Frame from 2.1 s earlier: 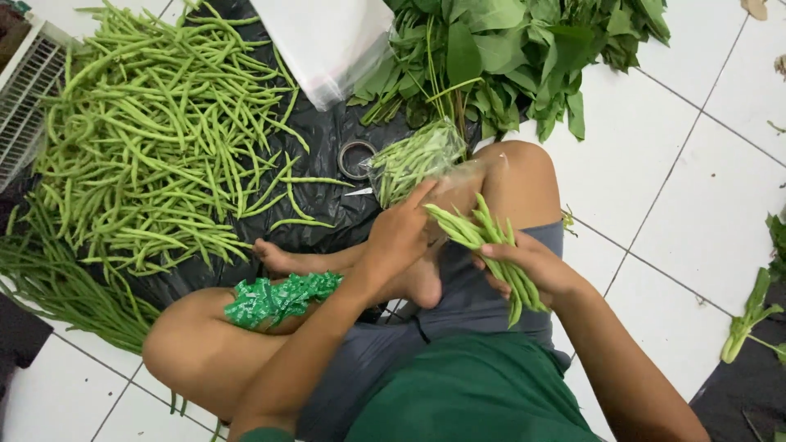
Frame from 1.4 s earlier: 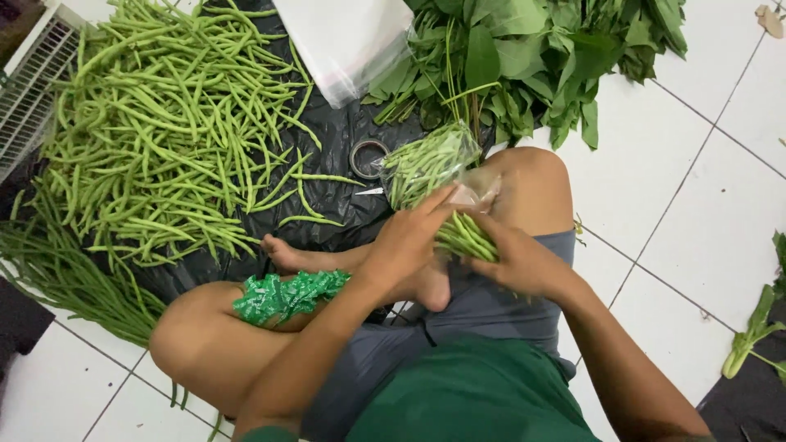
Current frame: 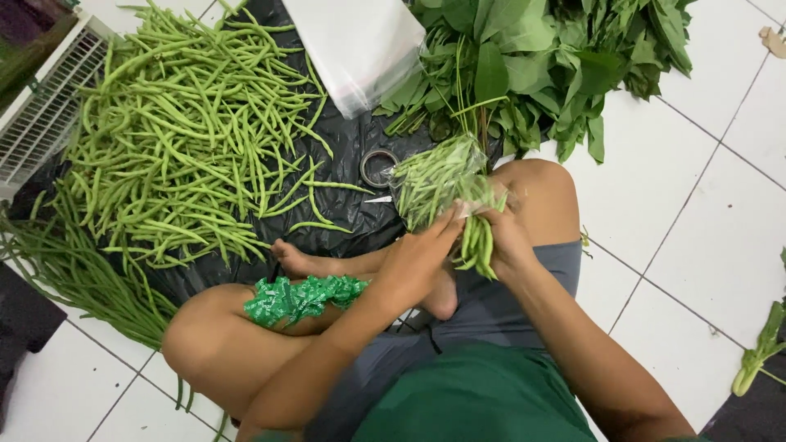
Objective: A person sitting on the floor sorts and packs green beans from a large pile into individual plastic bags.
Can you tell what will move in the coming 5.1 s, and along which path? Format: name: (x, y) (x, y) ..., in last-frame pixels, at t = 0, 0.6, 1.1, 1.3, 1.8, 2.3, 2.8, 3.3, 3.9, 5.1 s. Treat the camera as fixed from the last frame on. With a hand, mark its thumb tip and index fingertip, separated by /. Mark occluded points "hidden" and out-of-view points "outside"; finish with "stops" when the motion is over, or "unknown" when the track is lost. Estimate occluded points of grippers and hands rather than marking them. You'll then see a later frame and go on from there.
clear plastic bag of green beans: (440, 182) (437, 187) (438, 197) (439, 197) (425, 198) (410, 231) (426, 204) (423, 216) (394, 248) (364, 254)
handful of green beans: (476, 233) (447, 214) (437, 215) (437, 216) (400, 212) (382, 239) hidden hidden hidden hidden
left hand: (432, 255)/(461, 215) (415, 243)/(433, 188) (408, 243)/(423, 189) (406, 242)/(439, 194) (360, 212)/(382, 217) (360, 230)/(378, 228) (372, 259)/(388, 248) (376, 265)/(399, 255) (342, 208)/(351, 203) (209, 207)/(206, 203)
right hand: (479, 209)/(489, 200) (467, 183)/(491, 166) (492, 196)/(520, 157) (478, 173)/(500, 186) (514, 133)/(521, 178) (449, 212)/(440, 209) (411, 264)/(397, 252) (401, 256)/(406, 254) (406, 249)/(390, 206) (324, 236)/(323, 192)

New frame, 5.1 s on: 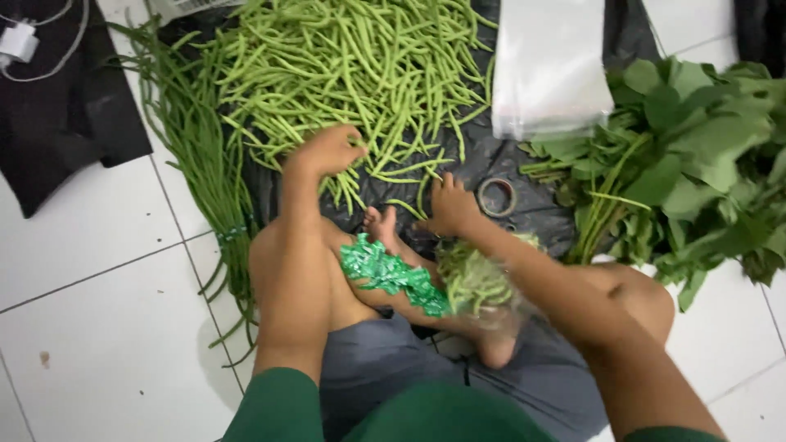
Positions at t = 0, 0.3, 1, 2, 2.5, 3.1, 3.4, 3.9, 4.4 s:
handful of green beans: hidden (429, 190) (417, 182) (398, 174) (370, 153) (316, 171) (312, 168) (351, 141) (449, 135)
left hand: (363, 146)/(355, 138) (392, 139)/(387, 127) (356, 123)/(348, 111) (327, 119)/(320, 103) (288, 112)/(282, 98) (284, 115)/(276, 97) (283, 115)/(275, 98) (282, 112)/(282, 105) (394, 103)/(412, 123)
right hand: (418, 227)/(440, 189) (428, 211)/(440, 180) (426, 191)/(428, 184) (403, 171)/(397, 158) (389, 156)/(385, 125) (309, 195)/(323, 147) (317, 197)/(319, 151) (346, 161)/(349, 130) (448, 150)/(433, 129)

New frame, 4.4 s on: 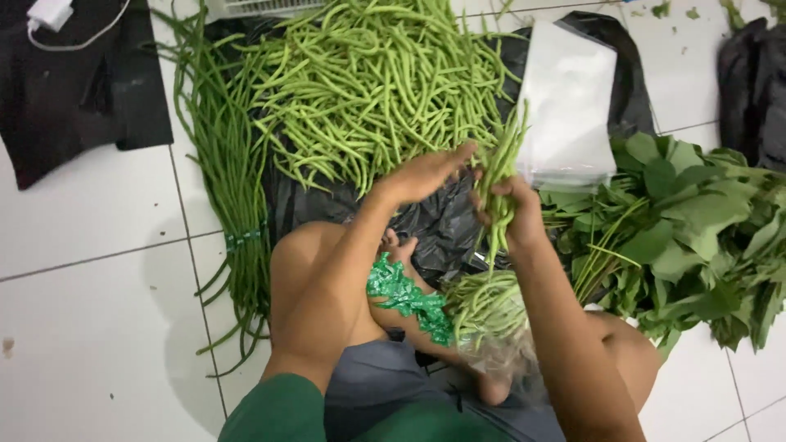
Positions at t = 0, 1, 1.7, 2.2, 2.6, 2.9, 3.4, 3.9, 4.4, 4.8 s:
handful of green beans: (500, 178) (516, 212) (512, 202) (512, 208) (518, 212) (520, 211) (509, 205) (501, 203) (492, 198) (497, 192)
left hand: (466, 141)/(462, 160) (530, 193)/(517, 188) (544, 206)/(530, 198) (532, 193)/(533, 211) (548, 208)/(511, 211) (535, 205)/(527, 205) (528, 177)/(517, 206) (516, 159)/(493, 190) (495, 154)/(485, 175) (510, 165)/(508, 182)
right hand: (498, 191)/(484, 169) (548, 225)/(507, 229) (555, 226)/(511, 229) (541, 233)/(529, 220) (533, 226)/(518, 217) (535, 225)/(524, 218) (522, 228)/(519, 215) (514, 242)/(504, 229) (505, 247)/(513, 242) (511, 242)/(502, 232)

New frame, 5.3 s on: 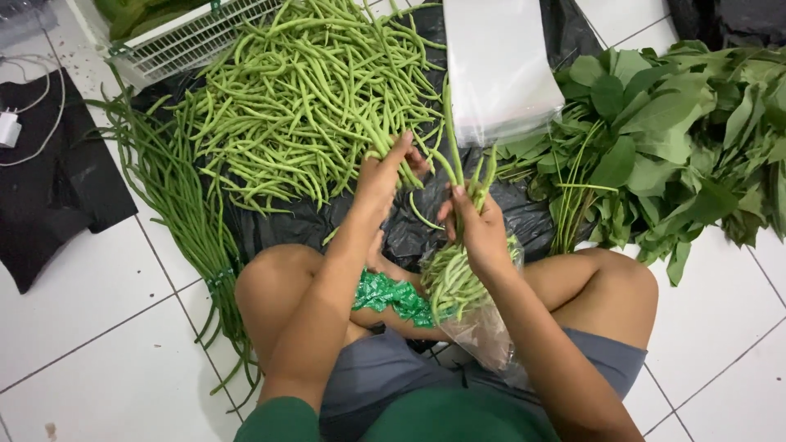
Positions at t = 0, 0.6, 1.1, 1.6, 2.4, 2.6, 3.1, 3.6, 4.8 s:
handful of green beans: (399, 160) (425, 161) (415, 157) (436, 164) (423, 165) (440, 168) (437, 164) (393, 151) (297, 141)
left hand: (406, 136)/(410, 158) (442, 150)/(440, 163) (433, 148)/(429, 155) (451, 165)/(443, 173) (440, 152)/(442, 161) (458, 165)/(452, 173) (457, 166)/(448, 166) (403, 136)/(407, 148) (303, 151)/(291, 141)
right hand: (458, 188)/(449, 188) (456, 183)/(441, 201) (426, 205)/(427, 214) (464, 187)/(451, 177) (486, 177)/(466, 172) (470, 178)/(455, 186) (455, 183)/(451, 195) (448, 178)/(439, 176) (337, 234)/(325, 218)

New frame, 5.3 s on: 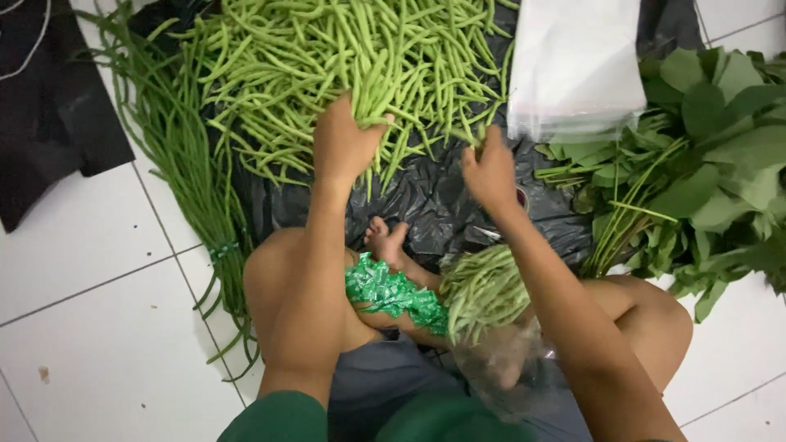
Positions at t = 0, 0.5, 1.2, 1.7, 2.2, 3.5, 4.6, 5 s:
clear plastic bag of green beans: (489, 309) (489, 309) (489, 309) (489, 309) (489, 309) (510, 295) stops
handful of green beans: (372, 108) (421, 113) (526, 194) (551, 249) (563, 344) (574, 371) (545, 331) hidden
left hand: (386, 113)/(370, 102) (431, 122)/(430, 120) (544, 187)/(532, 190) (589, 267)/(566, 237) (605, 361)/(604, 336) (553, 386)/(572, 349) (533, 360)/(527, 319) (502, 376)/(455, 376)
right hand: (470, 151)/(481, 140) (474, 142)/(484, 137) (560, 207)/(536, 207) (574, 298)/(562, 259) (587, 425)/(643, 351) (637, 414)/(637, 425) (676, 404)/outside (692, 411)/outside

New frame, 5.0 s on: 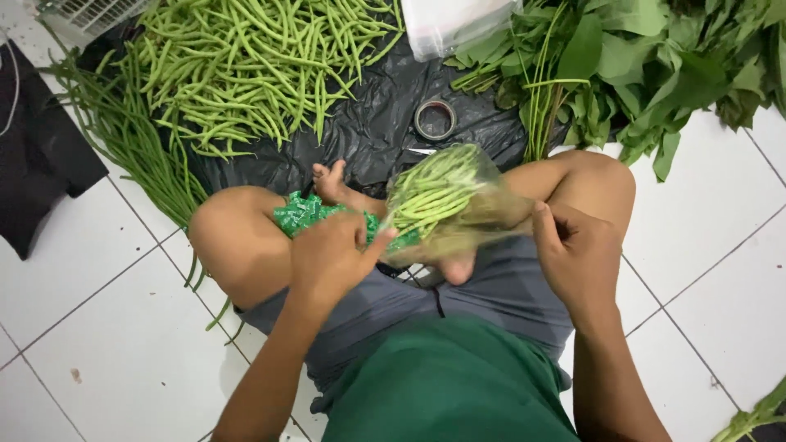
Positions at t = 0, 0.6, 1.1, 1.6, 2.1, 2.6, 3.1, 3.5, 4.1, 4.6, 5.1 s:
clear plastic bag of green beans: (445, 203) (450, 214) (448, 254) (394, 171) (375, 206) (331, 165) (303, 156) (330, 196) (340, 221) (326, 197) (326, 197)
left hand: (395, 237)/(354, 250) (375, 233)/(366, 258) (341, 279)/(341, 312) (305, 194)/(312, 228) (288, 230)/(271, 245) (228, 165)/(238, 182) (213, 153)/(207, 186) (250, 211)/(247, 239) (235, 140)/(247, 167) (184, 110)/(173, 138) (182, 115)/(179, 144)
right hand: (546, 200)/(554, 261) (577, 215)/(569, 262) (616, 256)/(610, 302) (505, 142)/(506, 183) (447, 222)/(457, 235) (424, 169)/(437, 201) (383, 179)/(396, 206) (395, 226)/(419, 231) (385, 171)/(389, 181) (360, 124)/(363, 129) (257, 114)/(253, 111)

